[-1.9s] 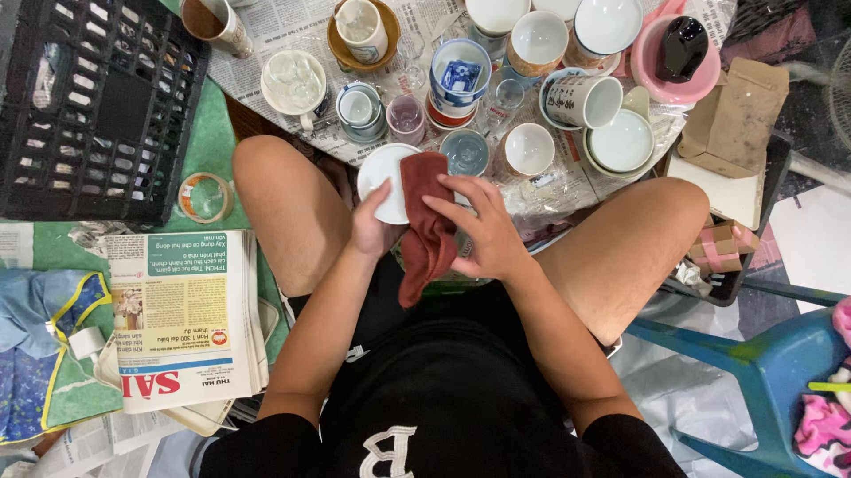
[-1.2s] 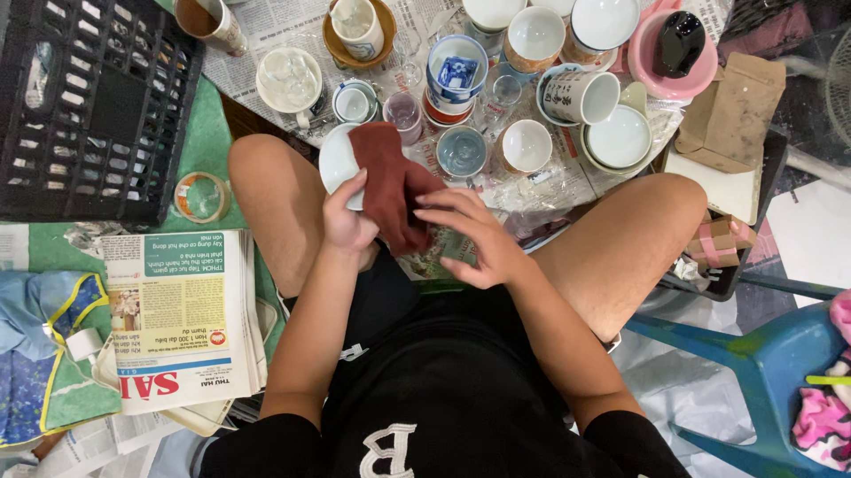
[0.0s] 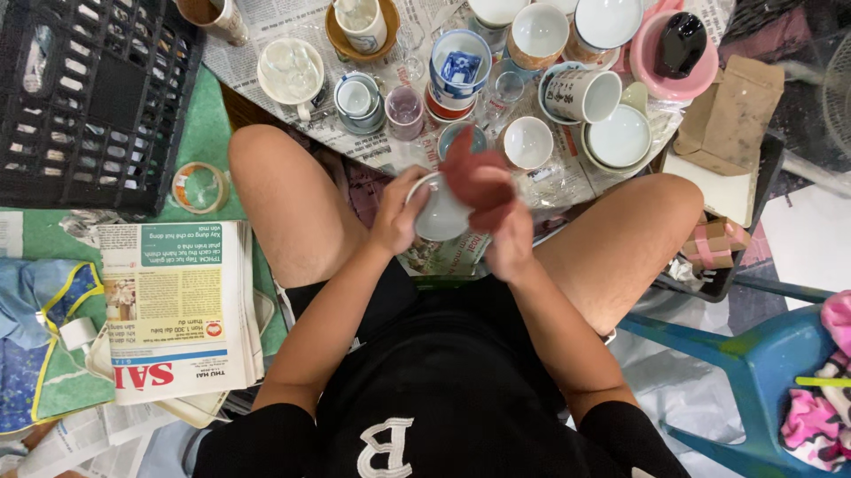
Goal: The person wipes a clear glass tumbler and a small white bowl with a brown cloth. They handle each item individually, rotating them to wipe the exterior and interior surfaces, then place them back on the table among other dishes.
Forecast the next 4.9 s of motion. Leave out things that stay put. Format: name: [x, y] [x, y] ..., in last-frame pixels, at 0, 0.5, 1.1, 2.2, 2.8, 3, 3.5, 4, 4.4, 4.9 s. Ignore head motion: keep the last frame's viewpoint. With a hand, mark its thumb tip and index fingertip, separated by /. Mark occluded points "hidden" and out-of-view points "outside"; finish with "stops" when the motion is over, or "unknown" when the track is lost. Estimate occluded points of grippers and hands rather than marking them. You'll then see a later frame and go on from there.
brown cloth: [479, 183] [414, 199] [399, 189] [417, 200] [456, 182] [448, 183] [459, 192] [447, 195] [452, 195] [456, 193]
left hand: [427, 189]/[442, 183] [433, 192]/[451, 176] [420, 173]/[436, 150] [411, 189]/[438, 169] [387, 169]/[403, 159] [349, 146]/[361, 138] [433, 199]/[429, 193] [431, 194]/[429, 178] [429, 175]/[432, 165] [443, 194]/[437, 177]
right hand: [499, 221]/[477, 218] [437, 213]/[433, 192] [447, 235]/[460, 220] [458, 201]/[455, 186] [517, 168]/[514, 172] [536, 169]/[526, 167] [487, 185]/[488, 176] [468, 197]/[478, 194] [472, 194]/[473, 179] [464, 198]/[478, 188]

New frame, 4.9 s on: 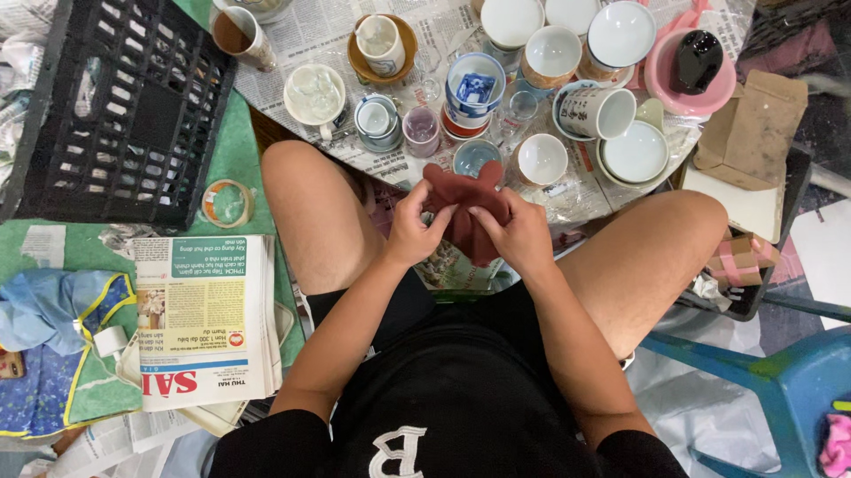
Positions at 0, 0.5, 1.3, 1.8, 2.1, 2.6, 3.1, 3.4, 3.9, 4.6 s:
brown cloth: [467, 206] [464, 218] [454, 180] [379, 188] [379, 198] [415, 220] [444, 221] [460, 208] [461, 194] [474, 207]
left hand: [453, 207]/[448, 191] [443, 192]/[441, 175] [437, 191]/[431, 176] [376, 164]/[386, 145] [379, 163]/[383, 144] [447, 213]/[449, 190] [439, 195]/[457, 180] [444, 188]/[446, 164] [449, 194]/[442, 173] [455, 218]/[447, 188]
right hand: [475, 211]/[489, 201] [483, 204]/[486, 205] [474, 209]/[488, 174] [468, 217]/[477, 178] [468, 216]/[461, 187] [490, 205]/[488, 202] [496, 198]/[484, 207] [516, 193]/[491, 196] [480, 213]/[494, 185] [510, 192]/[506, 200]

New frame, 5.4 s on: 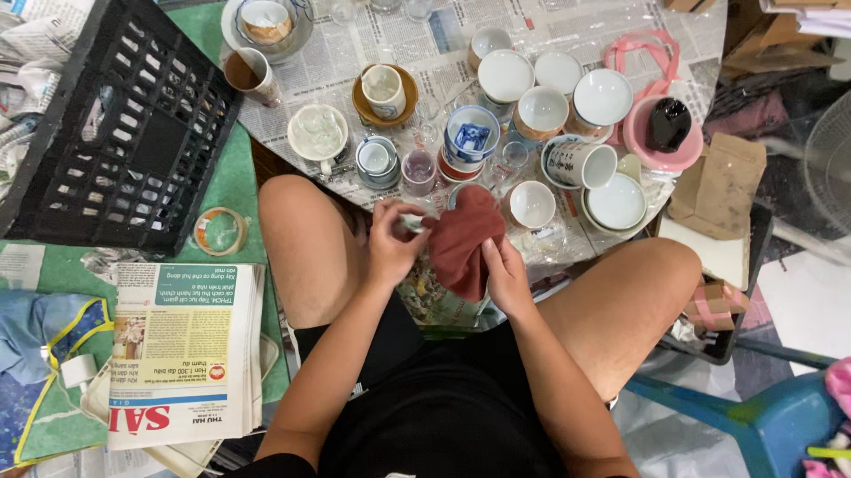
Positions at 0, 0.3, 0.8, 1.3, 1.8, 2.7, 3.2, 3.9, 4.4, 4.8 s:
brown cloth: [464, 240] [464, 217] [455, 232] [459, 240] [462, 236] [458, 239] [457, 239] [452, 251] stops
left hand: [427, 231]/[418, 219] [419, 225]/[431, 213] [435, 238]/[427, 233] [442, 235]/[441, 226] [442, 239]/[435, 232] [442, 243]/[435, 224] [429, 237]/[429, 225] [433, 238]/[433, 219] [437, 242]/[432, 217] [441, 243]/[436, 227]
right hand: [488, 241]/[478, 224] [472, 247]/[475, 232] [469, 254]/[475, 234] [477, 245]/[483, 244] [465, 251]/[475, 233] [465, 248]/[472, 233] [460, 247]/[480, 222] [462, 242]/[477, 238] [467, 243]/[474, 233] [455, 249]/[482, 248]

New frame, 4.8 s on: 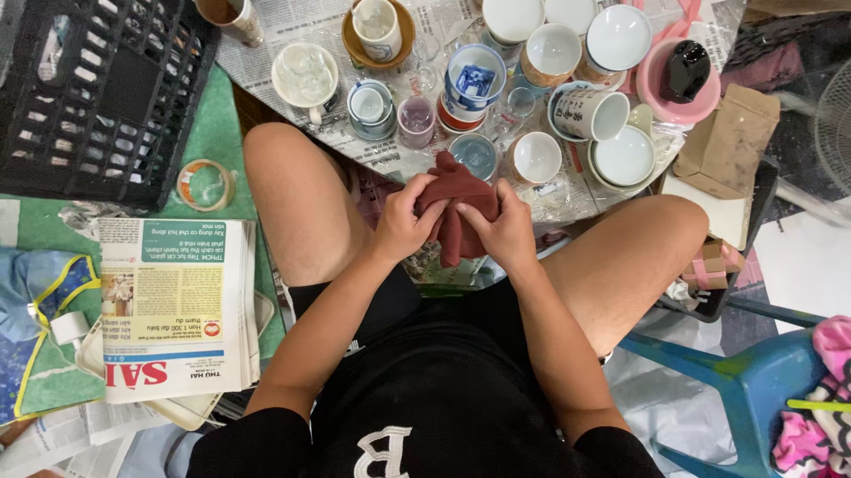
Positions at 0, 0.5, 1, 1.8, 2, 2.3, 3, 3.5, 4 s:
brown cloth: [455, 202] [457, 208] [453, 200] [449, 228] [434, 239] [449, 207] [436, 194] [455, 201] [451, 220]
left hand: [445, 200]/[440, 183] [443, 196]/[442, 189] [448, 206]/[438, 180] [425, 197]/[420, 220] [427, 199]/[436, 199] [438, 203]/[438, 177] [424, 199]/[413, 183] [420, 199]/[415, 179] [431, 209]/[433, 191]
right hand: [459, 207]/[488, 205] [484, 193]/[479, 190] [465, 207]/[477, 194] [470, 212]/[464, 196] [459, 226]/[457, 216] [480, 198]/[474, 187] [464, 218]/[457, 202] [484, 217]/[485, 207] [467, 209]/[475, 203]

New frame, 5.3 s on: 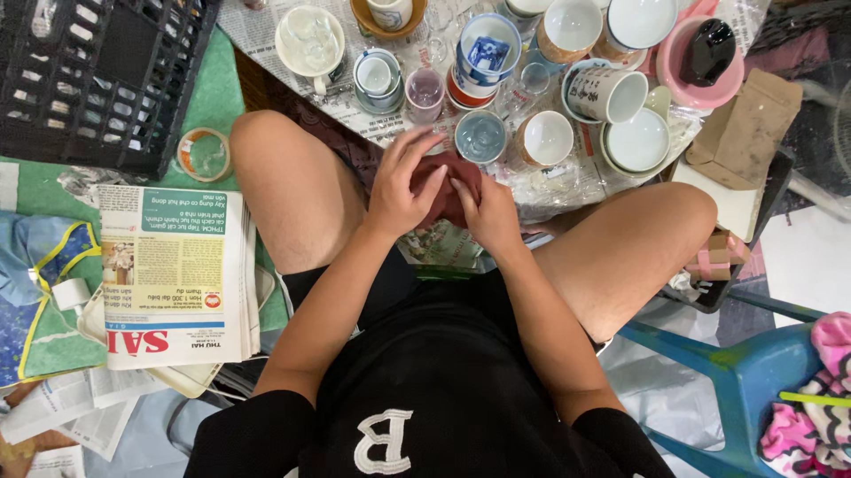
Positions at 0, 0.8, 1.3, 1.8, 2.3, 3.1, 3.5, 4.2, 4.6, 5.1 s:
brown cloth: [445, 186] [442, 170] [434, 168] [441, 177] [451, 177] [450, 171] [451, 178] [455, 171] [450, 172] [445, 182]
left hand: [440, 169]/[439, 135] [412, 156]/[418, 136] [405, 152]/[419, 129] [433, 178]/[432, 154] [435, 176]/[422, 171] [439, 178]/[429, 162] [442, 177]/[426, 168] [435, 174]/[433, 153] [439, 182]/[428, 168] [421, 161]/[405, 165]
right hand: [457, 182]/[457, 166] [455, 192]/[473, 157] [470, 191]/[475, 175] [438, 209]/[452, 168] [463, 187]/[475, 183] [457, 184]/[471, 180] [465, 187]/[465, 179] [463, 185]/[469, 162] [453, 192]/[464, 176] [459, 192]/[458, 180]

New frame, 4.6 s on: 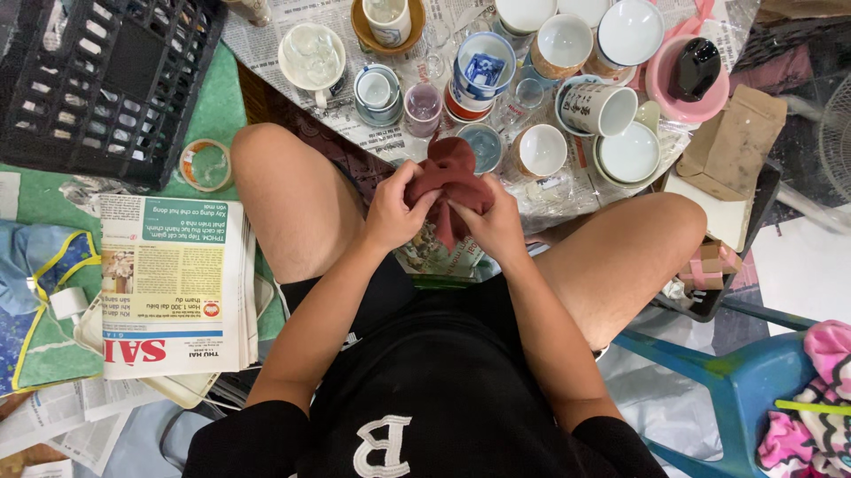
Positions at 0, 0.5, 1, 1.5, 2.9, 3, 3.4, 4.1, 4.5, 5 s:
brown cloth: [448, 183] [444, 192] [440, 228] [451, 202] [399, 209] [403, 209] [407, 198] [435, 182] [490, 158] [408, 185]
small white bowl: hidden hidden [408, 232] [415, 206] outside stops
clear glass tumbler: [384, 8] [384, 8] [384, 8] [384, 8] [384, 8] [384, 8] [384, 8] outside [358, 34] hidden
left hand: [438, 193]/[427, 179] [419, 172]/[404, 176] [389, 156]/[392, 158] [391, 209]/[387, 218] outside outside outside outside outside [438, 173]/[441, 138]
right hand: [451, 203]/[462, 187] [456, 203]/[456, 190] [452, 209]/[437, 205] [482, 193]/[468, 184] [421, 231]/[413, 206] [422, 228]/[415, 206] [425, 221]/[417, 200] [444, 206]/[449, 168] [497, 181]/[502, 136] [430, 225]/[434, 192]

